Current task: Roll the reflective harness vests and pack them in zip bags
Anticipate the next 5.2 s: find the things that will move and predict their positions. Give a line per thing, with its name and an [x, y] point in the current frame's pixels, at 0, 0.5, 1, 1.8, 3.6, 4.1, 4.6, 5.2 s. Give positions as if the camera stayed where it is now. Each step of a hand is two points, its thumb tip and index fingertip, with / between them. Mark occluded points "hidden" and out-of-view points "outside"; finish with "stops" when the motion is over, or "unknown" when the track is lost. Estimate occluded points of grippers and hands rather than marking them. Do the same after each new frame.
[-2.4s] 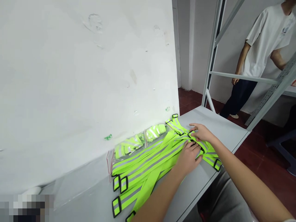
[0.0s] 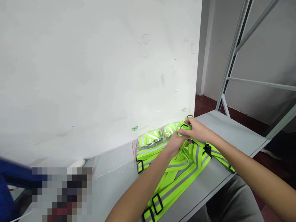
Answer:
neon green reflective harness vest: [185, 159] [184, 157] [179, 157] [154, 166] [152, 166] [145, 166] [143, 172] [134, 171]
left hand: [194, 134]/[191, 132] [184, 135]/[185, 135] [179, 143]/[186, 151] [123, 214]/[139, 189] unknown
right hand: [181, 131]/[186, 125] [184, 135]/[192, 137] [179, 128]/[186, 129] [171, 130]/[176, 124] [156, 144]/[157, 138] [141, 144]/[146, 140] [141, 145]/[146, 138] [136, 141]/[145, 132]

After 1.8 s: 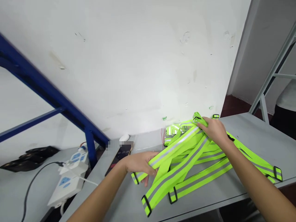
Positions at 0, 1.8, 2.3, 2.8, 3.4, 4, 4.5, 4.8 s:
neon green reflective harness vest: [180, 151] [182, 149] [175, 148] [172, 153] [165, 150] [169, 153] [158, 150] [154, 145]
right hand: [198, 124]/[202, 119] [185, 133]/[186, 128] [174, 130]/[176, 127] [173, 130]/[175, 126] [169, 127]/[174, 121] [173, 133]/[178, 125] [157, 135]/[162, 126] [151, 132]/[154, 124]

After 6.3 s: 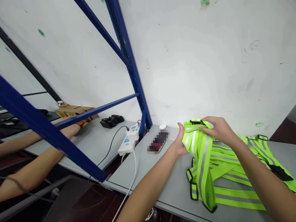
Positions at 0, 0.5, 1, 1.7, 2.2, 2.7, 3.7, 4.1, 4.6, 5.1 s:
neon green reflective harness vest: [199, 145] [194, 140] [196, 146] [206, 141] [200, 143] [197, 144] [205, 145] [204, 142] [203, 140] [206, 138]
left hand: [184, 122]/[203, 129] [200, 138]/[201, 136] [194, 127]/[201, 128] [206, 139]/[210, 135] [204, 142]/[205, 136] [197, 136]/[200, 131] [209, 153]/[212, 148] [199, 141]/[205, 142] [206, 146]/[204, 139] [203, 139]/[199, 131]
right hand: [200, 127]/[199, 123] [194, 124]/[193, 122] [201, 136]/[194, 134] [210, 135]/[203, 128] [208, 135]/[199, 132] [208, 143]/[195, 135] [211, 143]/[209, 138] [215, 144]/[204, 141] [206, 145]/[210, 132] [207, 140]/[208, 134]

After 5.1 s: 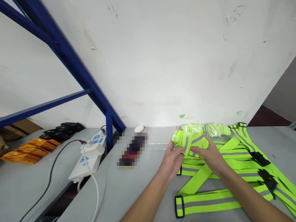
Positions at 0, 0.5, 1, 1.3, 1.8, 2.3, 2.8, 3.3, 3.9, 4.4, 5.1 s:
neon green reflective harness vest: [190, 142] [191, 143] [206, 142] [198, 148] [190, 157] [191, 155] [192, 155] [190, 153] [204, 146] [204, 144] [202, 147]
clear zip bag with red seal: [162, 138] [162, 138] [162, 137] [161, 135] [169, 147] [178, 130] [180, 131] [187, 128] [194, 132] [194, 130] [192, 134]
left hand: [186, 145]/[182, 133] [174, 143]/[182, 135] [177, 137]/[174, 136] [171, 135]/[172, 137] [181, 151]/[186, 149] [184, 149]/[189, 142] [189, 152]/[195, 148] [176, 137]/[193, 140] [189, 147]/[188, 150] [185, 148]/[185, 153] [188, 145]/[184, 151]
right hand: [191, 147]/[193, 135] [194, 147]/[197, 134] [216, 149]/[205, 142] [214, 155]/[199, 148] [199, 166]/[193, 165] [206, 157]/[195, 157] [201, 158]/[191, 157] [206, 163]/[192, 158] [204, 150]/[207, 140] [204, 149]/[210, 140] [200, 153]/[203, 141]

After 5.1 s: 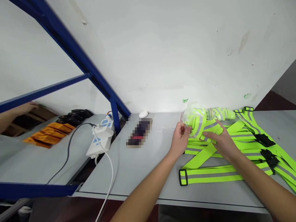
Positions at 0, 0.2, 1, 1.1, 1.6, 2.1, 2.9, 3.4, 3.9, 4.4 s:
neon green reflective harness vest: [203, 128] [202, 127] [191, 130] [191, 128] [193, 128] [193, 128] [196, 130] [200, 134] [203, 150] [201, 147]
clear zip bag with red seal: [194, 115] [194, 116] [184, 124] [186, 123] [191, 124] [192, 126] [195, 130] [200, 134] [202, 145] [199, 143]
left hand: [190, 126]/[186, 132] [187, 125]/[184, 135] [187, 124]/[197, 128] [193, 127]/[199, 131] [192, 127]/[203, 132] [192, 132]/[188, 138] [186, 129]/[179, 134] [203, 144]/[192, 119] [198, 130]/[198, 125] [197, 129]/[198, 125]
right hand: [202, 133]/[205, 123] [202, 131]/[207, 124] [203, 138]/[192, 136] [203, 137]/[193, 134] [200, 136]/[192, 128] [202, 138]/[193, 133] [199, 146]/[201, 129] [216, 134]/[208, 133] [202, 120]/[206, 117] [205, 122]/[204, 126]

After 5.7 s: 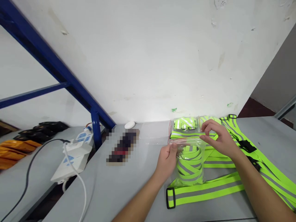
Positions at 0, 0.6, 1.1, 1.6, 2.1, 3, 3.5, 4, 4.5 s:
neon green reflective harness vest: [190, 164] [190, 165] [189, 162] [189, 163] [190, 165] [188, 164] [190, 159] [186, 160] [183, 161]
clear zip bag with red seal: [189, 160] [189, 161] [188, 159] [188, 160] [189, 162] [187, 160] [188, 156] [186, 157] [183, 158]
left hand: [177, 140]/[188, 142] [177, 141]/[187, 142] [174, 137]/[183, 140] [175, 137]/[184, 138] [175, 140]/[185, 141] [184, 144]/[184, 141] [173, 137]/[176, 139] [173, 139]/[176, 141] [178, 142]/[181, 143]
right hand: [201, 136]/[209, 138] [197, 139]/[202, 141] [200, 136]/[200, 140] [196, 136]/[199, 142] [190, 143]/[193, 147] [188, 142]/[191, 147] [191, 138]/[194, 144] [188, 142]/[191, 147] [186, 145]/[189, 149]

